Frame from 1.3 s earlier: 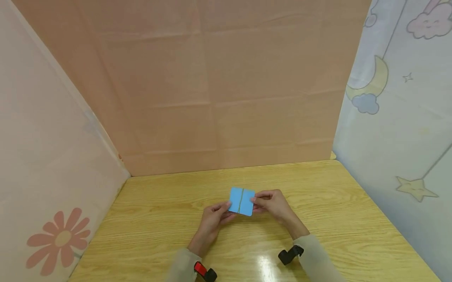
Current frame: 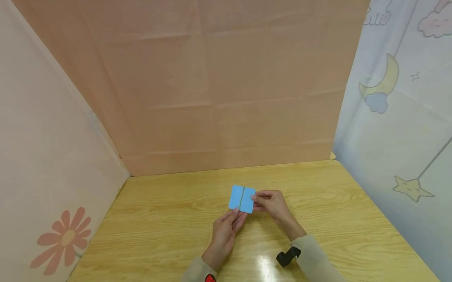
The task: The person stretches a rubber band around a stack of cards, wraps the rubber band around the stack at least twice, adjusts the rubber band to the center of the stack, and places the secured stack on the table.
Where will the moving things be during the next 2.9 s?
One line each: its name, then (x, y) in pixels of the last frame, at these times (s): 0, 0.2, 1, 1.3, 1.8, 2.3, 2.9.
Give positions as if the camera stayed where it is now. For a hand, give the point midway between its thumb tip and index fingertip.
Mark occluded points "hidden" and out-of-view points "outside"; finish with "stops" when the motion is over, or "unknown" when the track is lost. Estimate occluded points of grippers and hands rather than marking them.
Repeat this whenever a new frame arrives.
left hand: (242, 211) (243, 210) (245, 212) (236, 207) (233, 203) stops

